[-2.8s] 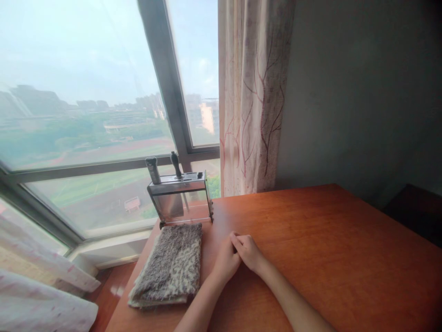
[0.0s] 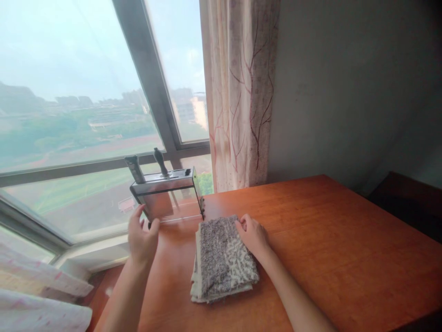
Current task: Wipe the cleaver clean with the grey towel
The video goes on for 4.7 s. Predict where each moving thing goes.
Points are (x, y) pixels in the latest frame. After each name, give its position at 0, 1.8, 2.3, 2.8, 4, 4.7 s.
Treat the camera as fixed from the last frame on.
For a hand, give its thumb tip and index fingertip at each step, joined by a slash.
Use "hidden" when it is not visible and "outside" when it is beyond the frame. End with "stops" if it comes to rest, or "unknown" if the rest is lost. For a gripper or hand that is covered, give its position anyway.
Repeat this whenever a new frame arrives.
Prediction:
grey fluffy towel: (223, 259) (222, 259) (222, 259) (226, 261) (221, 251) (223, 249)
metal knife holder: (168, 197) (216, 192) stops
cleaver with black handle: (153, 198) (153, 198) (153, 198) (153, 198) (153, 198) (205, 191)
right hand: (238, 223)/(241, 225) (237, 191)/(238, 176) (238, 224)/(242, 232) (233, 238)/(229, 232) (231, 237)/(224, 235) (232, 232)/(226, 233)

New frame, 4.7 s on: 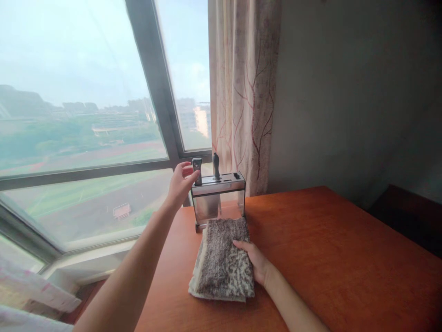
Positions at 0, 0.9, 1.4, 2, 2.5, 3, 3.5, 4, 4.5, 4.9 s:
grey fluffy towel: (224, 260) (224, 261) (223, 261) (232, 249) (236, 249) (229, 263) (232, 259) (249, 249) (251, 246) (232, 258)
cleaver with black handle: (207, 199) (207, 178) (200, 152) (205, 192) (212, 224) (206, 241) (215, 237) (227, 232) (227, 231) (227, 225)
left hand: (199, 172)/(192, 165) (208, 141)/(199, 149) (194, 95)/(182, 106) (162, 161)/(155, 172) (168, 224)/(164, 233) (157, 229)/(155, 245) (170, 226)/(171, 237) (190, 235)/(201, 238) (193, 239)/(200, 238) (194, 237)/(203, 235)
right hand: (233, 243)/(227, 244) (234, 243)/(228, 243) (233, 242)/(227, 242) (246, 236)/(234, 235) (251, 233)/(237, 231) (241, 241)/(228, 239) (239, 239)/(230, 233) (253, 229)/(246, 222) (261, 222)/(250, 218) (239, 238)/(228, 234)

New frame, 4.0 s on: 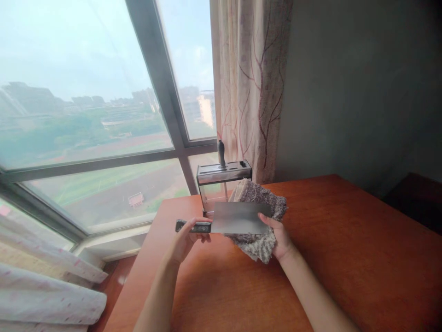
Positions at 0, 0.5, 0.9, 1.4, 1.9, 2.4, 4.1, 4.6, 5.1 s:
grey fluffy towel: (256, 234) (257, 231) (238, 242) (246, 233) (246, 234) (238, 242) (248, 242) (273, 215) (256, 233)
cleaver with black handle: (233, 219) (233, 217) (233, 212) (234, 214) (242, 214) (248, 218) (237, 214) (234, 212) (240, 215)
left hand: (197, 221)/(208, 223) (200, 224)/(207, 223) (202, 223)/(210, 220) (201, 224)/(210, 222) (210, 224)/(221, 225) (214, 225)/(226, 235) (201, 222)/(209, 228) (198, 222)/(208, 227) (202, 222)/(211, 226)
right hand: (259, 215)/(252, 209) (267, 209)/(256, 205) (245, 224)/(234, 221) (256, 217)/(247, 212) (256, 215)/(244, 211) (244, 230)/(233, 229) (260, 225)/(256, 222) (286, 207)/(274, 200) (275, 208)/(260, 202)

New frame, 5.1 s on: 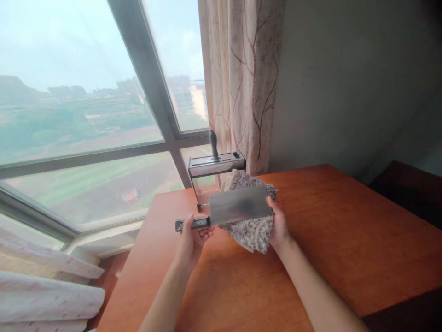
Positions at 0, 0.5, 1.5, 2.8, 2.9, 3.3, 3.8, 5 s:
grey fluffy towel: (250, 223) (249, 225) (272, 198) (261, 193) (258, 192) (244, 206) (250, 199) (242, 204)
cleaver with black handle: (233, 207) (232, 208) (231, 204) (223, 200) (223, 200) (217, 202) (218, 204) (214, 199)
right hand: (268, 198)/(253, 193) (266, 198)/(250, 194) (278, 193)/(270, 187) (257, 207)/(261, 194) (256, 208)/(261, 192) (239, 227)/(234, 204) (244, 221)/(241, 198) (238, 227)/(230, 204)

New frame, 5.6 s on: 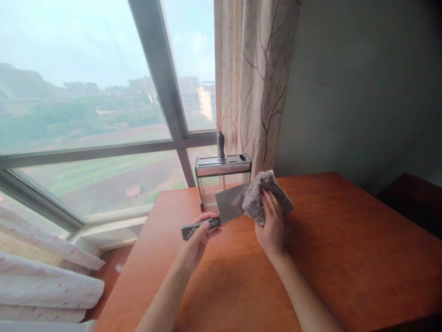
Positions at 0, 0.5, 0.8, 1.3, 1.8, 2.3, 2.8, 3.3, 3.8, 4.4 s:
grey fluffy towel: (266, 196) (269, 211) (265, 217) (235, 243) (248, 232) (259, 222) (254, 229) (256, 230) (249, 242) (250, 240)
cleaver with black handle: (230, 205) (229, 201) (231, 199) (244, 210) (228, 205) (215, 213) (223, 236) (227, 231) (226, 230) (236, 248)
left hand: (209, 223)/(214, 217) (198, 216)/(205, 210) (195, 214)/(205, 211) (206, 221)/(207, 233) (189, 213)/(197, 223) (177, 207)/(178, 210) (193, 188)/(200, 197) (208, 181)/(211, 193) (211, 179)/(214, 192) (238, 189)/(236, 201)
right hand: (261, 213)/(259, 193) (281, 206)/(276, 204) (279, 211)/(269, 207) (251, 232)/(244, 235) (261, 219)/(251, 214) (271, 205)/(256, 200) (254, 211)/(240, 212) (262, 204)/(243, 210) (244, 221)/(237, 209) (245, 215)/(243, 209)

